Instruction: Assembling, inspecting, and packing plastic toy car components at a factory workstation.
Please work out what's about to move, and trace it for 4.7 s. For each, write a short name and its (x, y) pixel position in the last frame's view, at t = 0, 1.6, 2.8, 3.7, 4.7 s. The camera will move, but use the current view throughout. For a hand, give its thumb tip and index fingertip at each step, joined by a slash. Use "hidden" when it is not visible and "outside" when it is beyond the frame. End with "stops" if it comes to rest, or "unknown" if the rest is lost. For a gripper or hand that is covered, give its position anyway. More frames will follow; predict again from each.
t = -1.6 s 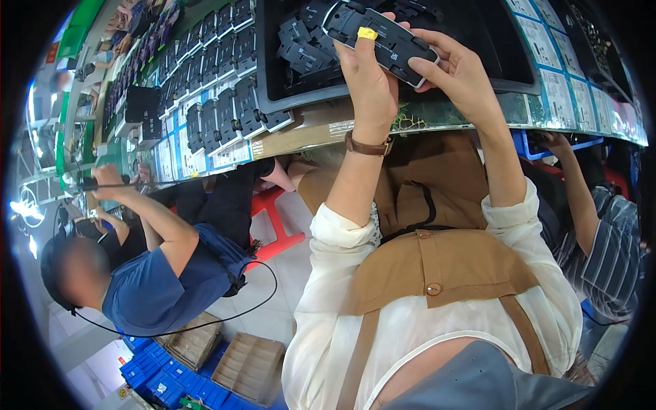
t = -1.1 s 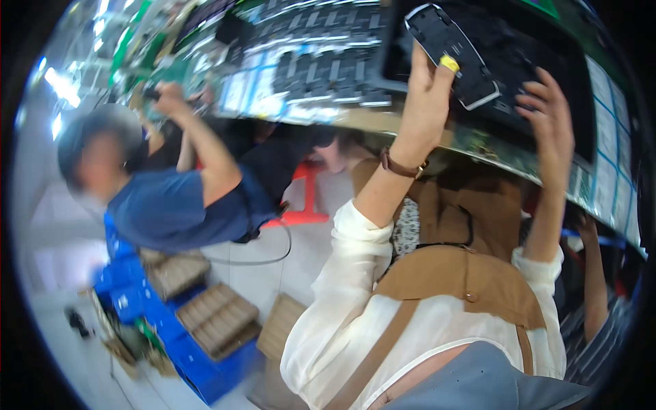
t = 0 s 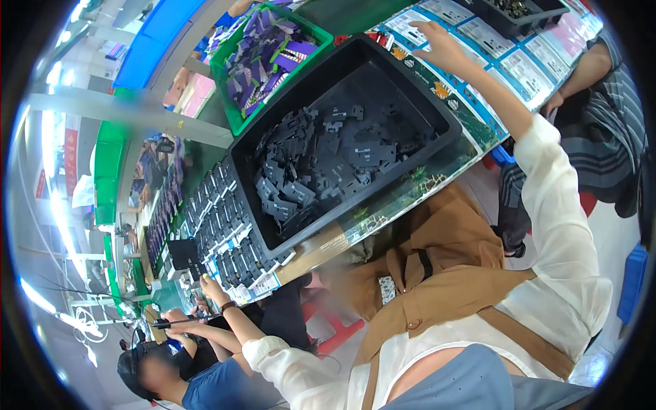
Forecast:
white toy car with red interior: hidden (311, 193) (316, 178) (327, 174) (327, 174)
left hand: (204, 275)/(202, 276) (284, 202)/(297, 172) (287, 186)/(304, 159) (296, 182)/(311, 155) (294, 184)/(311, 156)
right hand: (414, 52)/(411, 23) (391, 176)/(388, 149) (396, 158)/(398, 153) (401, 121)/(395, 112) (381, 98)/(356, 95)

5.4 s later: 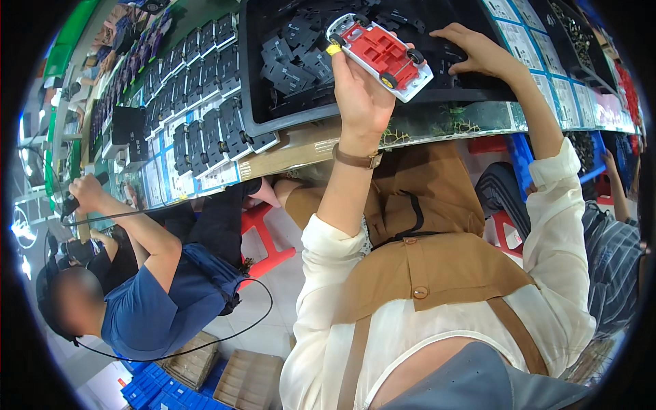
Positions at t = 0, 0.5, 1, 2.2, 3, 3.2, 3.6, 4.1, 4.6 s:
white toy car with red interior: (379, 57) (380, 57) (373, 55) (440, 58) (374, 79) (370, 85) (373, 87) (369, 86) (362, 99)
black plastic chassis plate: hidden (452, 52) (393, 36) (435, 60) (374, 82) (370, 87) (373, 89) (370, 88) (361, 105)
left hand: (333, 50)/(374, 28) (330, 48)/(373, 28) (329, 48)/(370, 22) (376, 56)/(381, 33) (361, 89)/(355, 58) (359, 91)/(354, 62) (366, 96)/(357, 70) (370, 100)/(350, 71) (315, 100)/(305, 76)
right hand: (455, 65)/(435, 34) (459, 59)/(451, 37) (410, 66)/(419, 33) (410, 84)/(409, 56) (410, 106)/(410, 66) (431, 93)/(410, 69) (434, 90)/(409, 72) (404, 109)/(404, 71) (398, 123)/(397, 81)

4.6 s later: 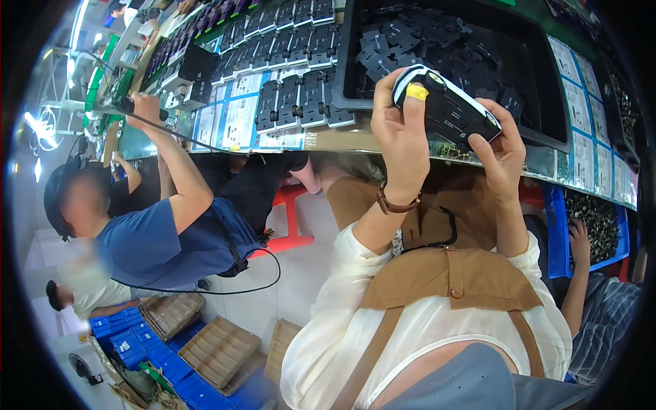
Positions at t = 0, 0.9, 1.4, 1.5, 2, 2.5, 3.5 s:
white toy car with red interior: (447, 107) (228, 115) (238, 111) stops
black plastic chassis plate: (445, 112) (228, 115) (238, 110) stops
left hand: (415, 93)/(408, 71) (223, 113)/(225, 105) (225, 113)/(224, 107) (218, 103)/(212, 100) (397, 70)/(394, 55) (384, 64)/(377, 51) (379, 162)/(355, 152)
right hand: (470, 137)/(477, 102) (540, 130)/(537, 112) (568, 159)/(566, 149) (570, 163)/(571, 156) (534, 143)/(550, 133) (526, 144)/(537, 133) (549, 152)/(560, 144)

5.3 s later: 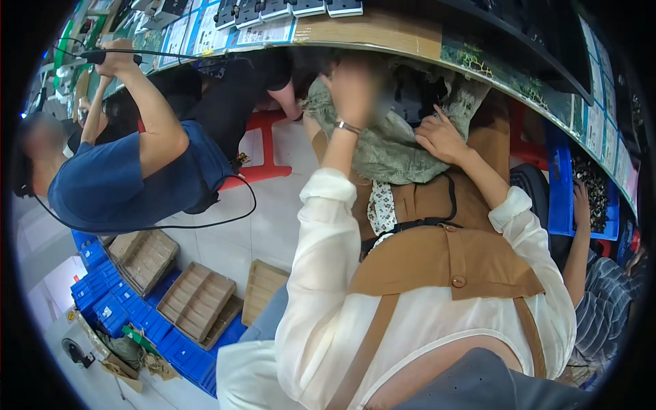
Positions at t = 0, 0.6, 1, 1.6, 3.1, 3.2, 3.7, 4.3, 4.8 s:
green woven sack: (395, 128) (380, 117) (405, 122) (410, 119) (432, 128) (436, 129) (457, 135) stops
bunch of black chassis plates: hidden hidden hidden hidden hidden hidden hidden (428, 122) (447, 141)
left hand: (364, 82)/(359, 66) (287, 61)/(279, 60) (422, 120)/(429, 117) (402, 137)/(402, 111) (409, 102)/(398, 97) (410, 99)/(403, 101) (422, 87)/(413, 89) (424, 93)/(415, 80) (450, 142)/(433, 103)
right hand: (419, 139)/(421, 135) (418, 87)/(427, 69) (441, 82)/(447, 78) (434, 59)/(441, 43) (420, 101)/(425, 90) (412, 96)/(418, 85) (426, 94)/(430, 84) (439, 92)/(426, 93) (464, 143)/(455, 109)

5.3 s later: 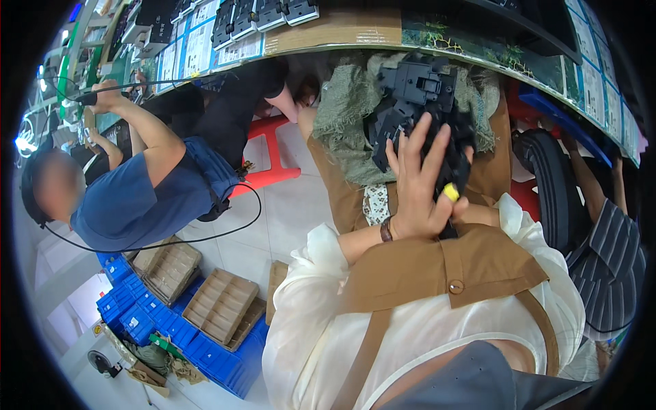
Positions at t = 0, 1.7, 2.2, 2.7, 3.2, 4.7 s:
green woven sack: (395, 118) (395, 118) (401, 113) (382, 114) (403, 117) (403, 117)
bunch of black chassis plates: hidden hidden hidden (382, 117) (404, 119) (424, 116)
left hand: (456, 193)/(442, 131) (388, 43)/(392, 45) (381, 87)/(376, 90) (364, 92)/(363, 92) (371, 89)/(367, 98) (442, 114)/(434, 86)
right hand: (472, 141)/(454, 90) (549, 41)/(537, 30) (436, 107)/(441, 105) (396, 96)/(403, 94) (418, 91)/(411, 94) (450, 111)/(437, 86)

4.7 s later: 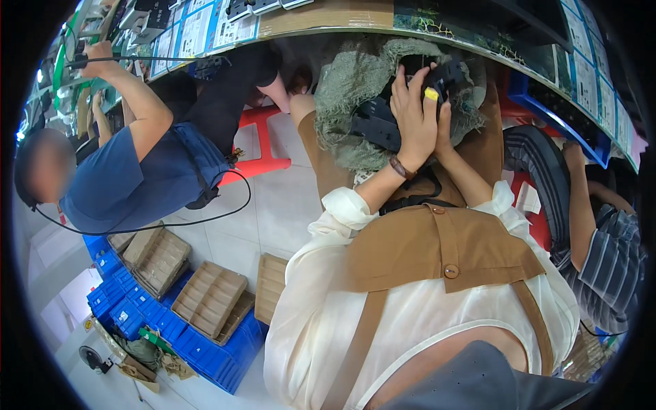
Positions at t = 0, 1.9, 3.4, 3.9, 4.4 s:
green woven sack: (390, 105) (390, 105) (408, 104) (393, 104) (405, 101)
left hand: (434, 97)/(425, 71) outside (403, 59)/(398, 49) (412, 71)/(397, 55) (432, 81)/(419, 66)

